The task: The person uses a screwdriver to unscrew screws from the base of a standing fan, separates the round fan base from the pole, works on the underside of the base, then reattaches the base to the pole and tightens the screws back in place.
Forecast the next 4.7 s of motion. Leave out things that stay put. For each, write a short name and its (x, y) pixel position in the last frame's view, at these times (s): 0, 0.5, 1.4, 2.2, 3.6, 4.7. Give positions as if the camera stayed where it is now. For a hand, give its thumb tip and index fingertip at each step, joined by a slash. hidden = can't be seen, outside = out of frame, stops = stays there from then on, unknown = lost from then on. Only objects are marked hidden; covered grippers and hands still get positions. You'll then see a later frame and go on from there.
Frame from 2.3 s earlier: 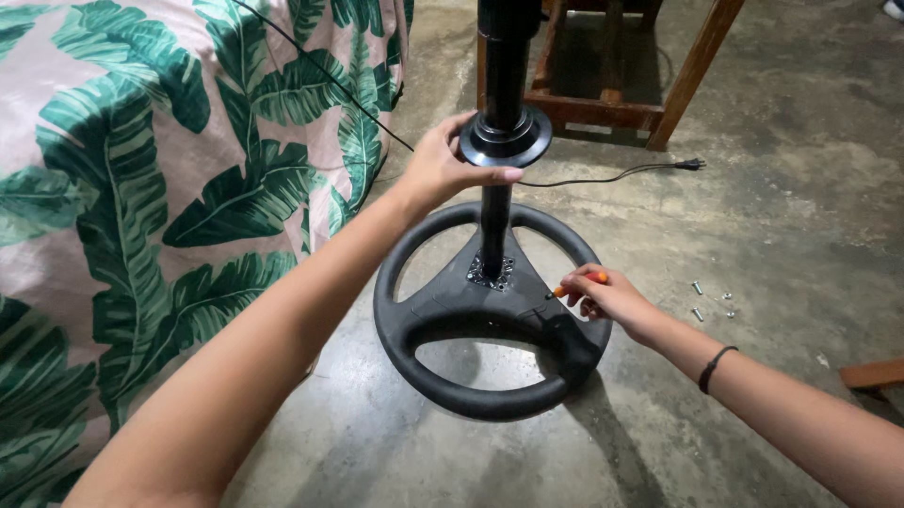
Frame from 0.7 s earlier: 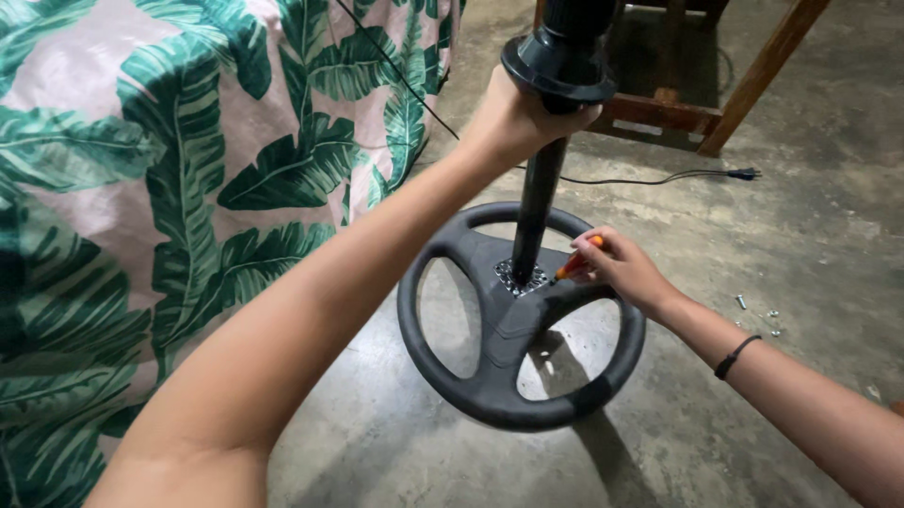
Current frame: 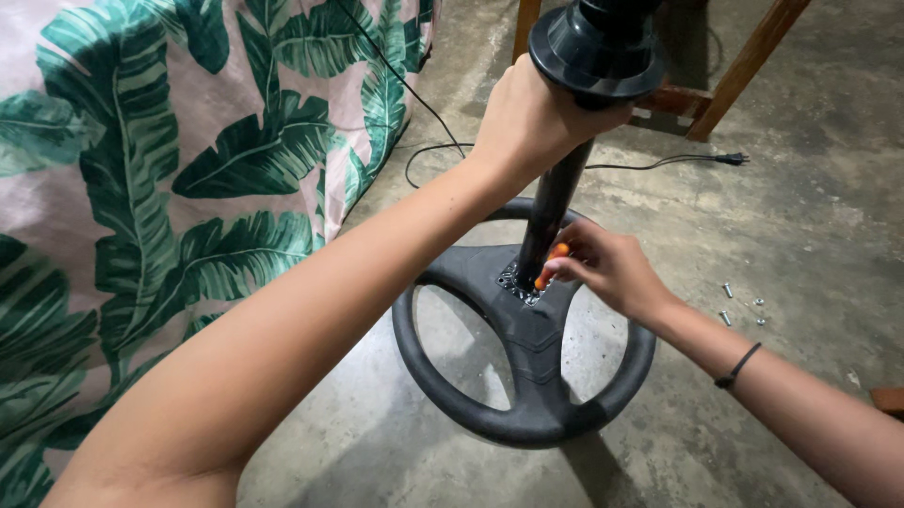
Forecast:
black fan pole with collar: (568, 148) (569, 153) (571, 157) (574, 166) (591, 152) (579, 149)
left hand: (626, 109)/(587, 94) (625, 111)/(588, 95) (633, 109)/(590, 92) (639, 111)/(588, 94) (659, 123)/(614, 84) (629, 121)/(594, 98)
right hand: (554, 261)/(559, 250) (553, 269)/(558, 255) (547, 272)/(555, 258) (544, 283)/(545, 266) (523, 282)/(561, 304) (569, 269)/(554, 262)

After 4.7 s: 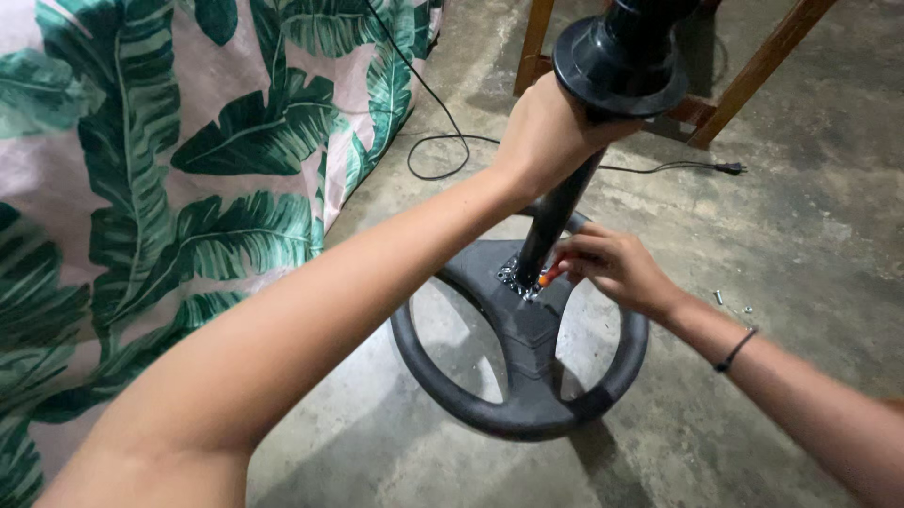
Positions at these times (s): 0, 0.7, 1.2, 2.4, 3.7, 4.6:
black fan pole with collar: (586, 148) (561, 159) (558, 169) (579, 146) (578, 154) (576, 158)
orange and red screwdriver: (552, 272) (534, 267) hidden (576, 215) (540, 274) (545, 276)
left hand: (639, 123)/(605, 98) (532, 292)/(530, 281) (527, 298)/(519, 275) (568, 227)/(523, 156) (621, 87)/(588, 31) (622, 86)/(586, 31)
right hand: (567, 268)/(552, 260) (536, 277)/(529, 263) (547, 310)/(504, 296) (584, 235)/(584, 213) (544, 286)/(531, 264) (536, 287)/(545, 253)

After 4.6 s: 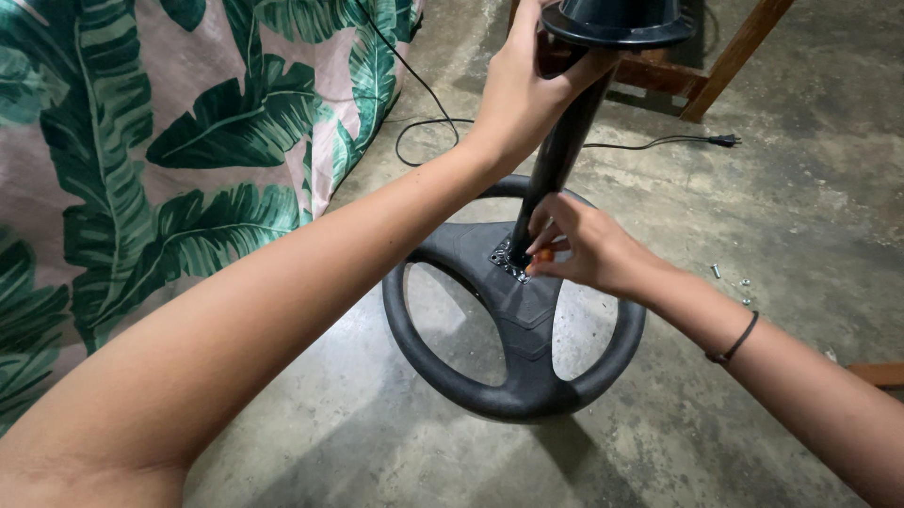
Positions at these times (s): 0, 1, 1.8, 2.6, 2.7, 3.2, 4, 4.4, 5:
orange and red screwdriver: (540, 258) (531, 254) (532, 262) (541, 273) (541, 272) (540, 273) (552, 276) (540, 277) (534, 282)
left hand: (610, 56)/outside (613, 54)/(571, 2) (612, 54)/(568, 2) (608, 55)/(568, 7) (599, 65)/outside stops
right hand: (531, 270)/(539, 235) (543, 249)/(531, 236) (536, 258)/(539, 241) (517, 293)/(531, 261) (519, 285)/(531, 261) (520, 285)/(532, 262) (538, 285)/(554, 272) (532, 285)/(537, 270) (529, 284)/(528, 275)

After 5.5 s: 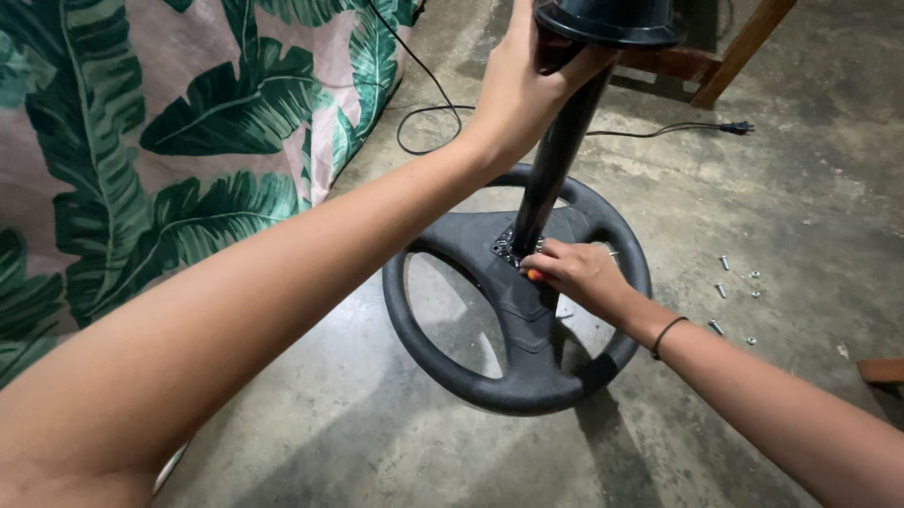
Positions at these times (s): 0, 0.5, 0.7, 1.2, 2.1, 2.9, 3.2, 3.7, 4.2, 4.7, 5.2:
orange and red screwdriver: (538, 274) (536, 270) (535, 270) (549, 257) (538, 271) (543, 269) (539, 282) (535, 268) (534, 274) (546, 270) (550, 274)
left hand: (608, 53)/outside (604, 51)/(567, 9) (604, 49)/(569, 5) (604, 51)/(568, 6) (613, 75)/outside (614, 69)/outside (615, 70)/outside (617, 71)/outside stops
right hand: (536, 277)/(529, 268) (530, 273)/(531, 268) (537, 270)/(532, 263) (550, 261)/(537, 248) (522, 276)/(530, 267) (526, 272)/(535, 264) (540, 279)/(532, 270) (528, 271)/(527, 259) (526, 274)/(527, 265) (531, 276)/(540, 266) (535, 273)/(539, 262)

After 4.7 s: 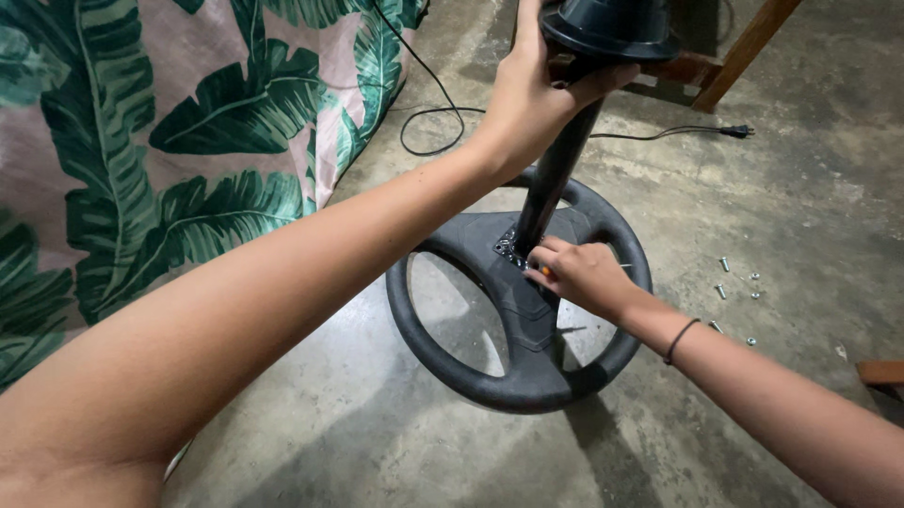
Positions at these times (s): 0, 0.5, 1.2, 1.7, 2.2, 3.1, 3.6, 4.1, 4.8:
black fan pole with collar: (573, 127) (574, 127) (570, 131) (572, 129) (571, 130) (574, 115) (580, 103) (576, 106) (572, 108)
orange and red screwdriver: (547, 271) (551, 275) (557, 260) (562, 248) (547, 238) (542, 242) (544, 238) (534, 240) (531, 242)
left hand: (624, 76)/outside (623, 80)/outside (619, 83)/outside (620, 83)/(573, 1) (620, 87)/(574, 3) (618, 124)/(559, 34) (615, 131)/(562, 39) (610, 131)/(557, 39) (602, 133)/(551, 44)
right hand: (532, 277)/(541, 267) (537, 273)/(540, 263) (549, 273)/(544, 279) (549, 248)/(565, 234) (536, 246)/(548, 225) (526, 260)/(538, 235) (527, 257)/(542, 234) (541, 237)/(531, 222) (542, 244)/(523, 224)

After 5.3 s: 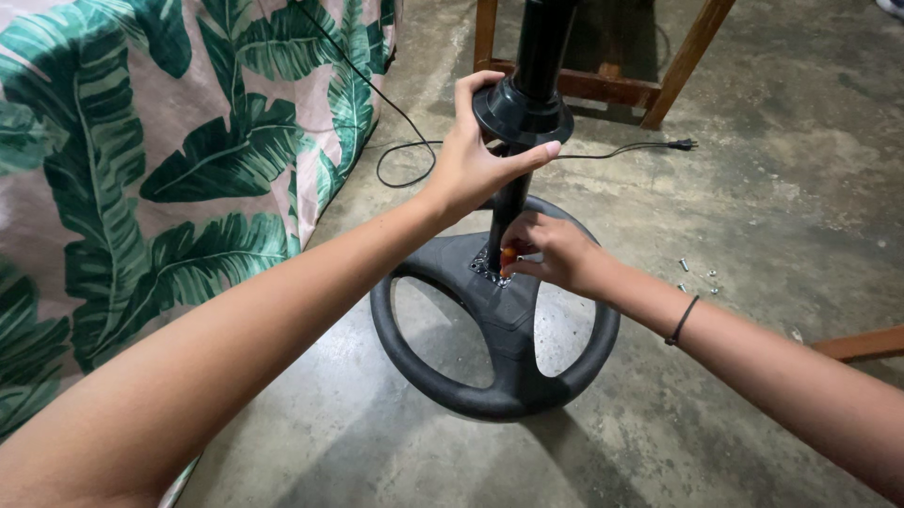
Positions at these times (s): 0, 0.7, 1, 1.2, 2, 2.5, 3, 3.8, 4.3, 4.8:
black fan pole with collar: (523, 138) (521, 141) (523, 141) (523, 141) (525, 146) (527, 141) (502, 120) (332, 223) (351, 253) (355, 270)
orange and red screwdriver: (507, 261) (504, 260) (514, 256) (526, 242) (540, 303) (569, 259) (586, 324) (590, 299) (594, 311) (603, 313)
small silver screw: (501, 285) (501, 284) (501, 283) (503, 283) (501, 286) (539, 261) (539, 302) (548, 290) (547, 302) (558, 301)
left hand: (553, 153)/(501, 79) (556, 152)/(499, 79) (556, 151)/(499, 77) (558, 153)/(501, 77) (552, 152)/(505, 91) (550, 166)/(504, 97) (526, 112)/(485, 45) (344, 297)/(305, 272) (355, 297)/(309, 267) (363, 303)/(319, 274)
right hand: (510, 275)/(507, 246) (509, 268)/(500, 252) (512, 267)/(509, 248) (527, 248)/(528, 224) (500, 288)/(514, 288) (540, 255)/(545, 265) (549, 298)/(541, 304) (550, 281)/(551, 291) (546, 292)/(549, 304) (556, 292)/(562, 304)

